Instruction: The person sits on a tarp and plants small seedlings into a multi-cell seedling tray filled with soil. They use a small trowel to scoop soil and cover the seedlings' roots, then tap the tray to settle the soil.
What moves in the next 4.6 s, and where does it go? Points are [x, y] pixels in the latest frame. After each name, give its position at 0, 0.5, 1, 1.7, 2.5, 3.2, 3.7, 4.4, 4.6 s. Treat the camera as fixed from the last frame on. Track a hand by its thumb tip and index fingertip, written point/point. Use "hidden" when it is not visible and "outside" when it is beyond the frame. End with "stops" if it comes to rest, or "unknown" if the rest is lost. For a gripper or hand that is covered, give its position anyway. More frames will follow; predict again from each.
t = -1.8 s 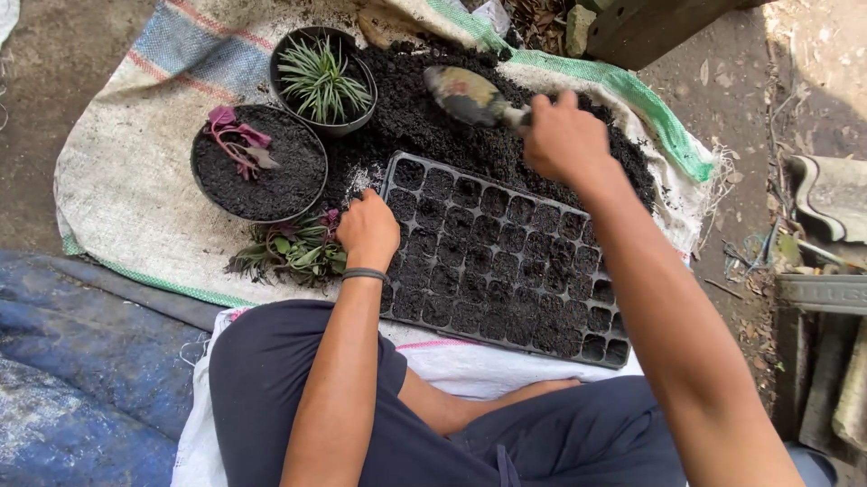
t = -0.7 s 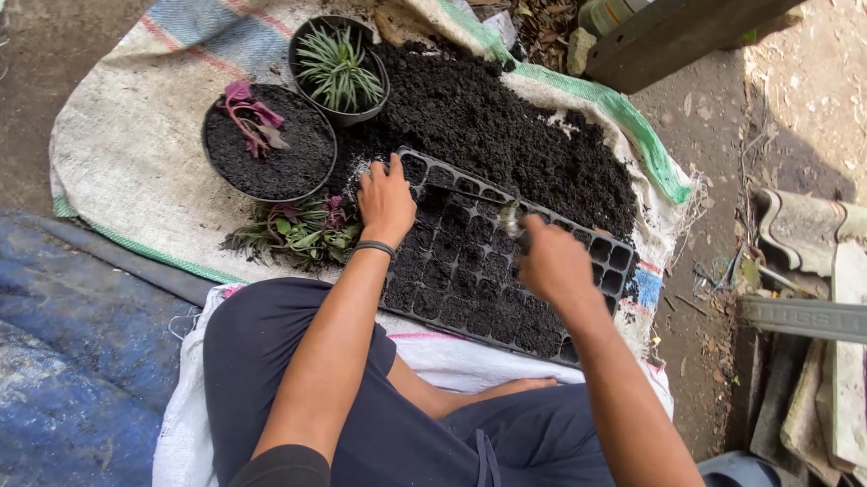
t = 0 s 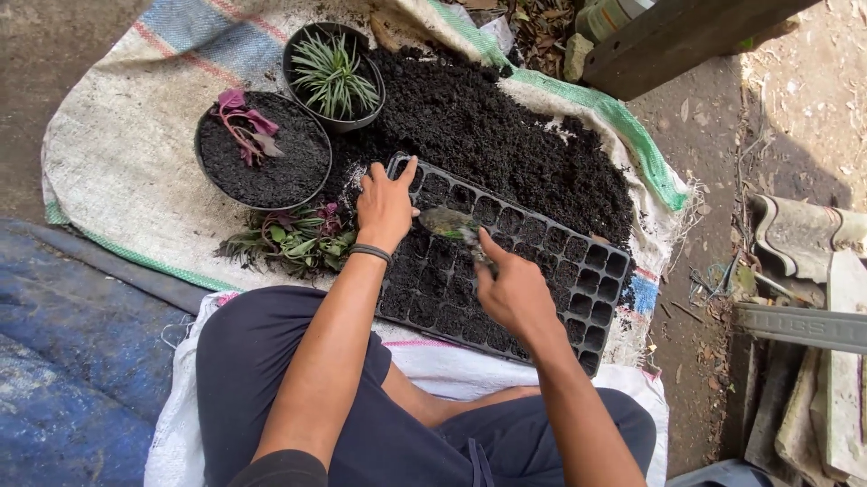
small metal garden trowel: [458, 227] [465, 214] [455, 213] [485, 217] [463, 199] [461, 209] [456, 216] [487, 209] [483, 210]
left hand: [418, 209]/[411, 161] [415, 208]/[410, 159] [413, 213]/[409, 165] [424, 204]/[417, 180] [392, 190]/[395, 175] [396, 189]/[407, 175] [398, 188]/[402, 194] [447, 226]/[418, 194] [447, 230]/[419, 192]
right hand: [482, 270]/[479, 232] [483, 251]/[486, 220] [472, 245]/[473, 216] [508, 259]/[509, 222] [492, 226]/[488, 200] [473, 246]/[481, 217] [479, 250]/[480, 221] [504, 252]/[511, 217] [503, 252]/[509, 219]

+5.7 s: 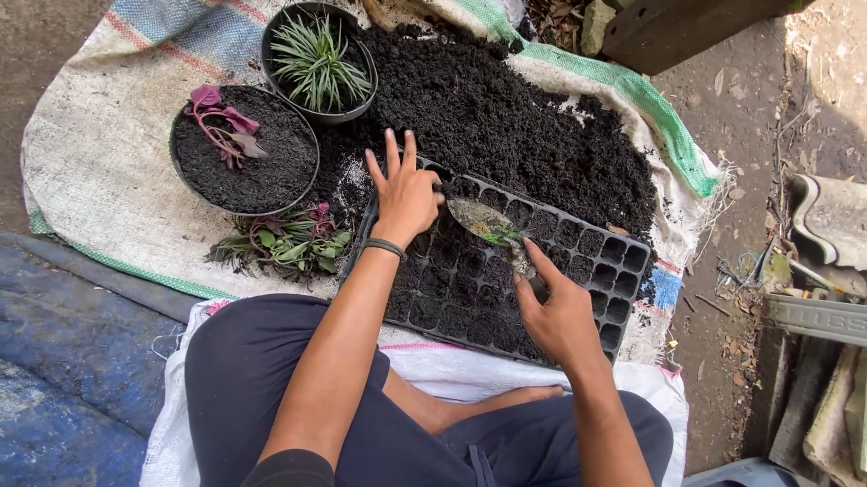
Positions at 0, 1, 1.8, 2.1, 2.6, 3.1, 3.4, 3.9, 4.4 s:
small metal garden trowel: [496, 230] [490, 213] [496, 221] [491, 213] [479, 216] [474, 192] [484, 211] [514, 207] [486, 204]
left hand: [442, 197]/[434, 185] [415, 159]/[409, 150] [429, 172]/[442, 173] [428, 176]/[440, 171] [428, 170]/[436, 173] [437, 170]/[434, 178] [432, 168]/[432, 175] [423, 172]/[433, 169] [424, 165]/[433, 167]
right hand: [520, 281]/[523, 243] [511, 256]/[510, 217] [523, 263]/[522, 225] [508, 253]/[514, 222] [505, 259]/[499, 218] [512, 232]/[493, 200] [507, 253]/[505, 217] [541, 255]/[548, 222] [499, 241]/[505, 213]

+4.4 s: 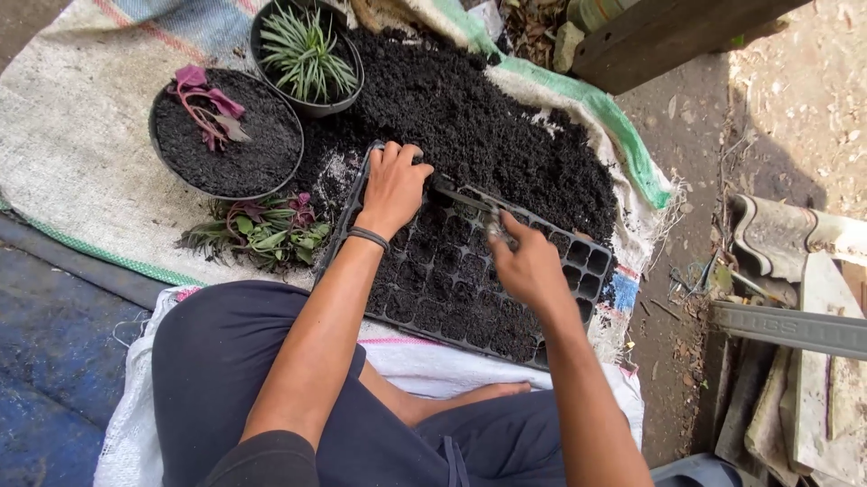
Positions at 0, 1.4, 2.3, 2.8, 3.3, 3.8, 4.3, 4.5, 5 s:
small metal garden trowel: [480, 207] [498, 238] [523, 227] [515, 223] [524, 222] [528, 222] [528, 222] [512, 223] [528, 216]
left hand: [419, 171]/[427, 173] [411, 210]/[424, 199] [394, 227]/[415, 194] [389, 221]/[412, 190] [394, 213]/[415, 188] [394, 214]/[416, 191] [393, 213]/[416, 188] [395, 212]/[418, 190] [401, 211]/[424, 189]
right hand: [491, 243]/[497, 216] [510, 275]/[511, 245] [535, 273]/[527, 238] [527, 265]/[520, 233] [532, 265]/[526, 229] [538, 270]/[530, 233] [541, 269]/[532, 232] [521, 267]/[514, 232] [540, 259]/[531, 228]

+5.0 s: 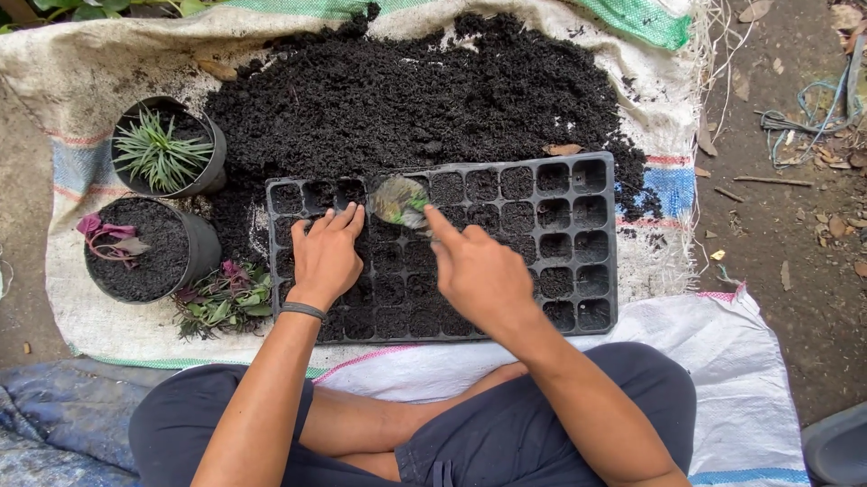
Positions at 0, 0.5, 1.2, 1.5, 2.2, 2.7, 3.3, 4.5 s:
small metal garden trowel: [406, 206] [448, 212] [475, 181] [485, 154] [467, 168] [501, 160] [488, 184] [495, 156]
left hand: [341, 245]/[362, 210] [362, 225]/[384, 206] [411, 217]/[411, 182] [452, 227]/[432, 183] [447, 238]/[423, 183] [449, 232]/[428, 182] [466, 232]/[442, 188] [466, 225]/[439, 189]
right hand: [442, 243]/[428, 210] [484, 247]/[461, 215] [513, 229]/[503, 186] [516, 203]/[514, 159] [498, 208]/[494, 170] [518, 210]/[532, 184] [518, 233]/[539, 225] [545, 153]/[566, 156]

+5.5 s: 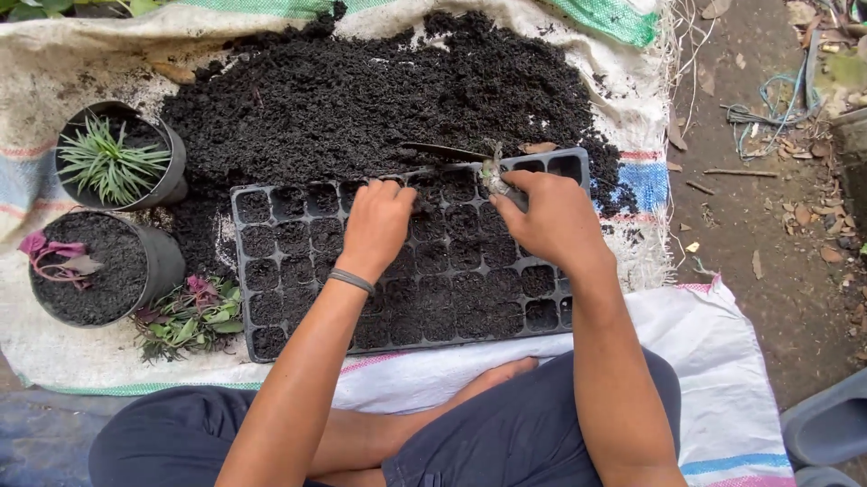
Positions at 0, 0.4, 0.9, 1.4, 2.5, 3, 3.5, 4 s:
small metal garden trowel: [467, 158] [479, 158] [483, 168] [478, 159] [467, 172] [458, 212] [399, 212] [406, 194]
left hand: [410, 204]/[409, 195] [384, 184]/[383, 172] [427, 215]/[417, 178] [437, 210]/[428, 189] [418, 220]/[417, 208] [375, 228]/[373, 218] [400, 224]/[391, 213] [404, 221]/[399, 212]
right hand: [502, 204]/[508, 182] [514, 204]/[515, 182] [527, 218]/[526, 196] [514, 204]/[514, 184] [505, 214]/[504, 193] [500, 261]/[507, 238] [428, 242]/[442, 230] [442, 183]/[457, 188]

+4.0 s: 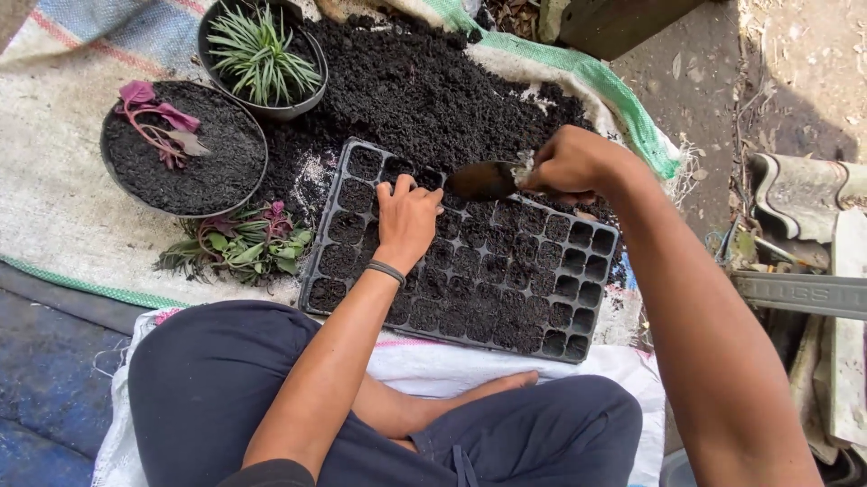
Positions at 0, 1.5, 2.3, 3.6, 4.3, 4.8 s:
small metal garden trowel: [493, 179] [524, 207] [510, 206] [502, 235] [472, 158] [500, 142]
left hand: [444, 202]/[439, 192] [452, 210]/[460, 203] [447, 207]/[458, 200] [409, 167]/[422, 149] [375, 160]/[390, 138] [388, 160]/[399, 142]
right hand: [537, 183]/[544, 193] [544, 255]/[550, 245] [529, 245]/[532, 240] [536, 276]/[537, 265] [499, 205]/[500, 203] [534, 182]/[530, 190]

